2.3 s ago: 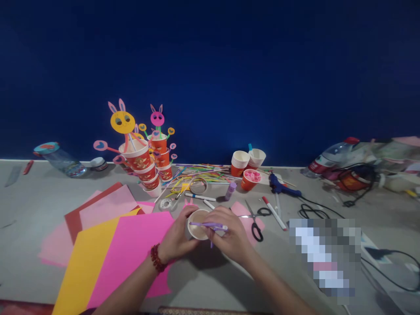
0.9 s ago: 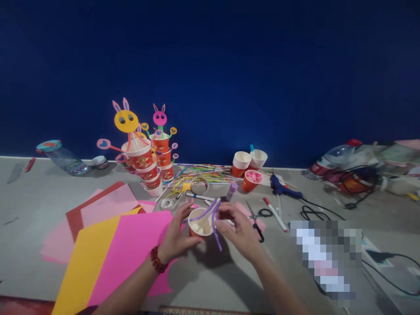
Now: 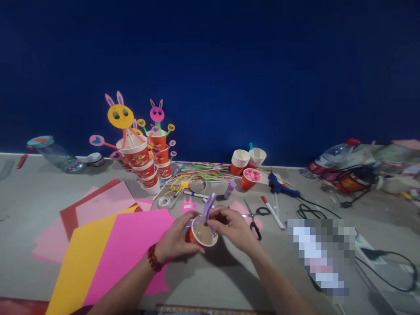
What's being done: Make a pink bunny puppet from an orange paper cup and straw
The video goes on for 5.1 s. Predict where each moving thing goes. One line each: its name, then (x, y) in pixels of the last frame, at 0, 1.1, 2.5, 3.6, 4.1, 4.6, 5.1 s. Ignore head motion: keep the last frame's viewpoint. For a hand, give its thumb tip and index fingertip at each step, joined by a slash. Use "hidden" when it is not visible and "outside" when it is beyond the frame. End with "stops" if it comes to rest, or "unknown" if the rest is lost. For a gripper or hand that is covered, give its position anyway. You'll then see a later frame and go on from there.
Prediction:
orange paper cup with purple and white straws: (202, 232) (200, 230) (200, 228) (198, 228) stops
left hand: (204, 255)/(201, 219) (204, 251)/(201, 217) (203, 248)/(200, 215) (202, 244)/(200, 215) (202, 243)/(198, 216) (197, 238)/(195, 211) (195, 236)/(194, 212)
right hand: (208, 221)/(208, 221) (208, 221)/(205, 223) (208, 223)/(206, 223) (206, 226)/(203, 223) (206, 228)/(207, 230) (202, 226)/(208, 228) (199, 211)/(201, 215)

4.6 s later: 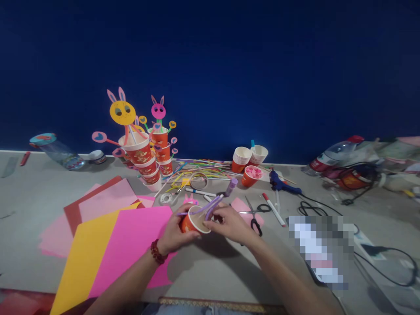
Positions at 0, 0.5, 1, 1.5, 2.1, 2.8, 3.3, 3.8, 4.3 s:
left hand: (199, 234)/(197, 208) (197, 232)/(195, 208) (197, 231)/(195, 209) (197, 232)/(197, 210) (199, 234)/(199, 213) (199, 234)/(200, 208) (202, 236)/(202, 213) (201, 237)/(201, 210) (193, 231)/(196, 217)
right hand: (204, 221)/(209, 224) (200, 207)/(203, 211) (198, 212)/(200, 207) (195, 215)/(195, 206) (193, 216)/(194, 205) (191, 216)/(192, 204) (191, 219)/(191, 209) (192, 218)/(192, 210) (211, 222)/(214, 217)

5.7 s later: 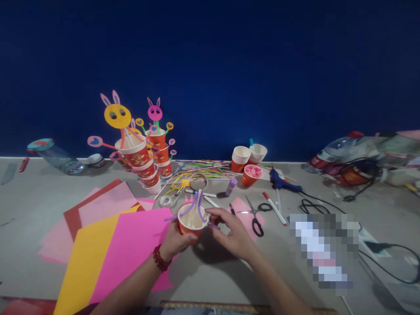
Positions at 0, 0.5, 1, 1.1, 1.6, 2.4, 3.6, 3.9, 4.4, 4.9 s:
orange paper cup with purple and white straws: (192, 221) (194, 220) (196, 225) (197, 226) (195, 233) (195, 234) (198, 235) (199, 236) (207, 245) (206, 257)
left hand: (197, 234)/(197, 214) (193, 223)/(200, 217) (199, 228)/(203, 218) (200, 232)/(203, 220) (202, 249)/(200, 227) (196, 246)/(204, 232) (201, 254)/(207, 237) (200, 254)/(208, 234) (184, 245)/(193, 226) (188, 248)/(192, 239)
right hand: (212, 227)/(205, 212) (198, 235)/(200, 208) (211, 223)/(211, 214) (213, 223)/(213, 221) (214, 233)/(215, 235) (215, 236)/(211, 224) (217, 234)/(211, 228) (220, 232)/(213, 229) (228, 235)/(221, 232) (224, 239)/(218, 238)

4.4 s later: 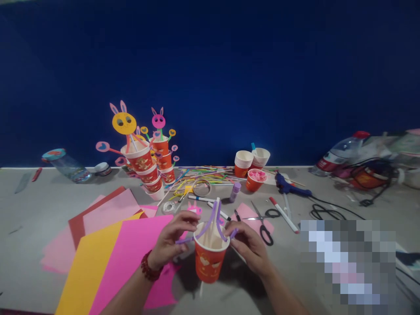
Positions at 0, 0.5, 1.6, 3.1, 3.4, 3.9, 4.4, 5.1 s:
orange paper cup with purple and white straws: (210, 250) (210, 264) (202, 242) (200, 234) (200, 232) (200, 231) (201, 236) (208, 242)
left hand: (187, 250)/(195, 230) (190, 252)/(195, 244) (188, 221)/(186, 223) (188, 218)/(195, 213) (187, 226)/(193, 208) (214, 246)/(191, 202) (211, 250)/(197, 207) (214, 258)/(211, 225)
right hand: (233, 239)/(225, 237) (229, 244)/(223, 243) (223, 240)/(217, 238) (218, 242)/(211, 240) (218, 241)/(211, 240) (218, 244)/(209, 240) (226, 235)/(219, 230) (217, 242)/(213, 246)

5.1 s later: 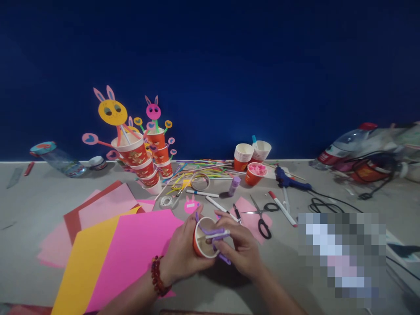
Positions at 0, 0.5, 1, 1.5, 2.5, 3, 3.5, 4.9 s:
orange paper cup with purple and white straws: (206, 238) (206, 240) (207, 231) (216, 241) (209, 234) (204, 228) stops
left hand: (212, 253)/(209, 221) (218, 264)/(203, 204) (217, 255)/(205, 202) (222, 268)/(222, 222) (219, 262)/(214, 213) unknown
right hand: (215, 240)/(211, 243) (216, 247)/(202, 236) (225, 223)/(208, 218) (206, 212)/(208, 214) (220, 216)/(215, 217) (216, 247)/(215, 237) (215, 247)/(211, 242) (222, 251)/(213, 232)

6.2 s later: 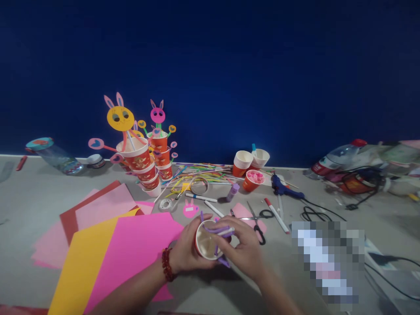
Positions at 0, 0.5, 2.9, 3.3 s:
orange paper cup with purple and white straws: (209, 241) (210, 240) (203, 228) (204, 227)
left hand: (217, 267)/(211, 217) (219, 267)/(214, 220) (210, 247)/(201, 208) (212, 246)/(202, 207)
right hand: (217, 233)/(213, 231) (228, 233)/(218, 227) unknown

